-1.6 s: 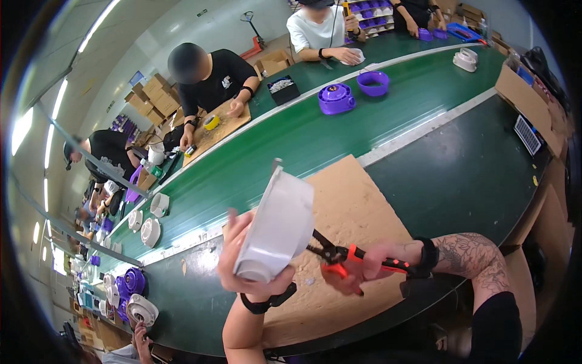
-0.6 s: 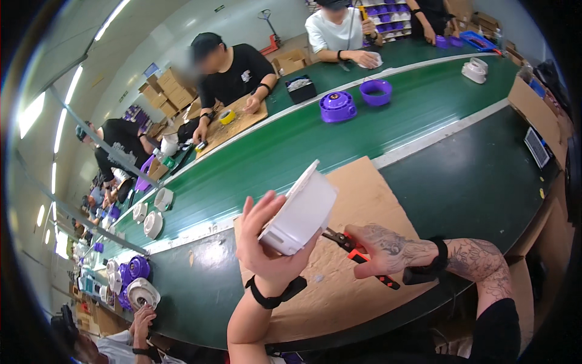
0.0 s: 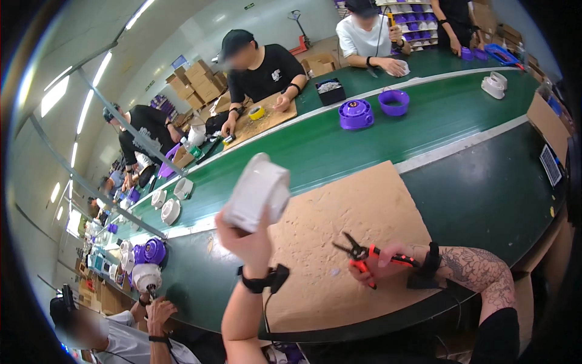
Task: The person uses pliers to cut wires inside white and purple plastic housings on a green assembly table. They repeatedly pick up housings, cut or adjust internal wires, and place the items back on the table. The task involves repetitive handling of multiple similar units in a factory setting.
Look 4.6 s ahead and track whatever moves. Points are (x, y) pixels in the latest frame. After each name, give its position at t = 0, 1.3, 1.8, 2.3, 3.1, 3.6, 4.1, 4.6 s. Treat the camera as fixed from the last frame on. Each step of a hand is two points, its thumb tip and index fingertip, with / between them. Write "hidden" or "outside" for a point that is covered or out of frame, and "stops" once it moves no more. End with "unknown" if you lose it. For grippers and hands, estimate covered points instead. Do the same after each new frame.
red-handled pliers: (366, 256) (361, 248) (356, 234) (345, 240) (360, 229) (374, 214) (373, 213) (374, 203)
purple plastic housing: (356, 115) (356, 115) (356, 115) (348, 132) (327, 175) (348, 181) (389, 181) (372, 178)
small wired motor stator: hidden hidden hidden hidden (317, 192) (345, 205) (354, 202) (330, 190)
left hand: (263, 208)/(233, 203) outside/(285, 363) (302, 139)/(301, 142) (301, 138)/(302, 136) (292, 181)/(281, 167) (323, 193)/(307, 176) (334, 188)/(317, 168) (305, 178)/(290, 161)
right hand: (382, 266)/(360, 274) (378, 259)/(356, 267) (357, 245)/(352, 249) (343, 246)/(344, 253) (365, 243)/(370, 219) (383, 229)/(382, 205) (381, 229)/(384, 208) (380, 222)/(386, 201)

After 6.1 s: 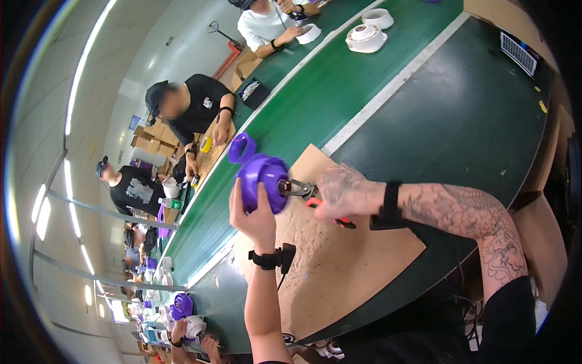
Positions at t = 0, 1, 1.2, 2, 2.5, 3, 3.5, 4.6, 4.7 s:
red-handled pliers: (315, 193) (324, 204) (319, 205) (318, 208) (326, 156) (334, 90) (336, 94) (304, 197) (304, 198)
purple plastic housing: (263, 185) (184, 158) stops
small wired motor stator: (285, 187) (297, 195) (284, 182) (239, 183) stops
white plastic housing: (366, 38) (366, 38) (366, 38) (366, 38) (366, 38) (320, 72) (319, 80) (271, 222) (270, 222)
left hand: (255, 185)/(236, 180) (294, 215)/(288, 188) (277, 189)/(278, 178) (266, 179)/(252, 174) (321, 227)/(320, 224) (323, 227)/(323, 224) (323, 222)/(324, 220) (278, 208)/(276, 194) (278, 208)/(276, 195)
right hand: (322, 212)/(332, 204) (338, 208)/(326, 226) (332, 207)/(323, 227) (326, 213)/(321, 231) (331, 175)/(322, 164) (340, 98)/(338, 78) (340, 105)/(338, 87) (328, 200)/(303, 185) (327, 200)/(303, 185)

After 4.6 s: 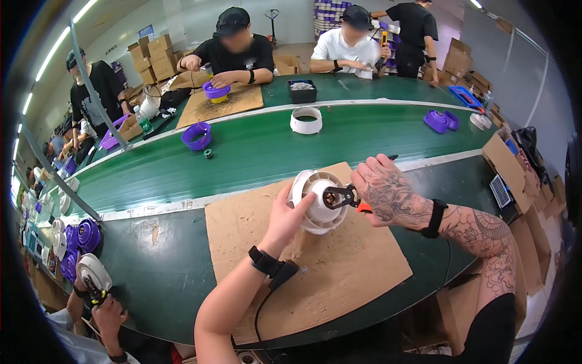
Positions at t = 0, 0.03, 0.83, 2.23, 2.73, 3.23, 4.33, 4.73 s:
red-handled pliers: (356, 196) (356, 196) (354, 201) (337, 215) (333, 218) (327, 220) (339, 210) (345, 195)
white plastic housing: (318, 200) (317, 200) (306, 182) (243, 177) (253, 171) (221, 86) stops
small wired motor stator: (330, 197) (329, 197) (326, 192) (315, 195) (245, 203) (234, 163) (238, 147) (238, 147)
left hand: (312, 193)/(304, 182) (311, 193)/(303, 182) (312, 196)/(288, 172) (303, 205)/(308, 188) (246, 201)/(240, 202) (238, 161)/(229, 159) (300, 198)/(300, 194) (311, 193)/(311, 191)
right hand: (373, 207)/(368, 185) (372, 207)/(368, 185) (358, 218)/(361, 211) (357, 224)/(332, 234) (341, 225)/(324, 233) (336, 227)/(323, 238) (348, 224)/(332, 228) (355, 200)/(337, 209)

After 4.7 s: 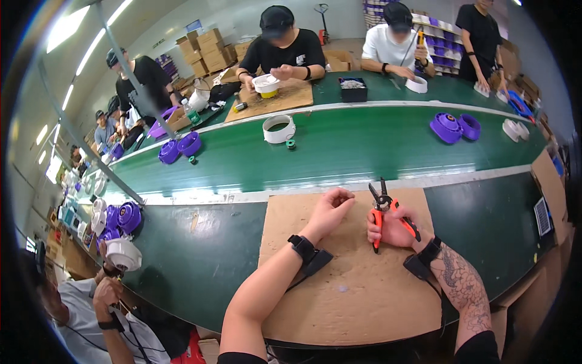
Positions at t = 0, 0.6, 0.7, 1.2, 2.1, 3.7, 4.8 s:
red-handled pliers: (386, 207) (386, 206) (387, 205) (408, 163) (417, 148) (390, 201) (389, 206)
purple plastic housing: (447, 128) (447, 128) (447, 128) (447, 128) (412, 122) (333, 213) (339, 211)
left hand: (353, 200)/(353, 197) (357, 201)/(356, 199) (357, 201)/(356, 199) (357, 203)/(356, 202) (352, 200)/(352, 198) (345, 184)/(342, 179) (347, 186)/(340, 178)
right hand: (395, 213)/(376, 221) (398, 210)/(375, 219) (398, 210)/(375, 219) (407, 179)/(413, 161) (420, 158)/(426, 143) (409, 207)/(401, 189) (413, 218)/(404, 194)

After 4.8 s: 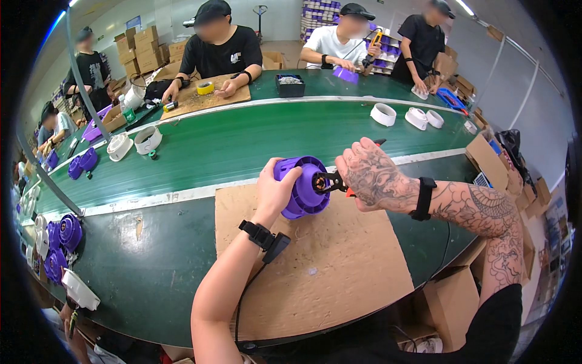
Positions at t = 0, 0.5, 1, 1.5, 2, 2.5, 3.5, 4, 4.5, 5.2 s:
red-handled pliers: (344, 182) (348, 178) (330, 199) (330, 194) (328, 192) (322, 194) (322, 191) hidden hidden (304, 192)
purple plastic housing: (302, 187) (259, 163) (237, 165) (207, 76) stops
small wired motor stator: (320, 182) (321, 170) (323, 170) (331, 164) (303, 171) (223, 137) (171, 148) stops
left hand: (299, 168)/(289, 164) (263, 155)/(245, 151) (232, 151)/(212, 152) (249, 165)/(240, 154) (289, 160)/(294, 157) (231, 132)/(219, 120) (316, 200)/(318, 203) (299, 203)/(300, 197) (306, 197)/(307, 197) (314, 198)/(316, 197)
right hand: (367, 190)/(357, 170) (352, 196)/(356, 176) (347, 208)/(321, 213) (343, 201)/(323, 211) (339, 199)/(319, 212) (327, 201)/(318, 212) (319, 192)/(307, 201) (312, 187)/(301, 197) (311, 188)/(309, 200) (307, 195)/(289, 197)

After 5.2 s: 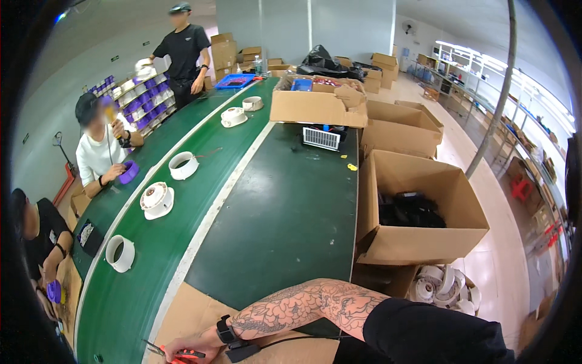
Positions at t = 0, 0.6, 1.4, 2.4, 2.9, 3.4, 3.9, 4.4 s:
red-handled pliers: (168, 352) (148, 282) (146, 271) (218, 360) (201, 344) (163, 337) (168, 326) (187, 332)
white plastic housing: (156, 200) (156, 200) (131, 278) (165, 354) (163, 355) (158, 355) (146, 359) outside
small wired motor stator: hidden hidden hidden (164, 337) (166, 342) (158, 347) (153, 343) (156, 333)
left hand: (173, 361)/(176, 354) (183, 358)/(177, 350) (152, 351)/(159, 338) (159, 354)/(155, 338) (159, 358)/(149, 338) (160, 359)/(143, 338) (161, 362)/(133, 346) (129, 356)/(127, 358)
right hand: (170, 358)/(168, 363) (157, 300)/(149, 279) (156, 285)/(143, 268) outside/(224, 363) (224, 347)/(188, 333) (189, 329)/(144, 322) (197, 334)/(175, 314) (211, 345)/(210, 338)

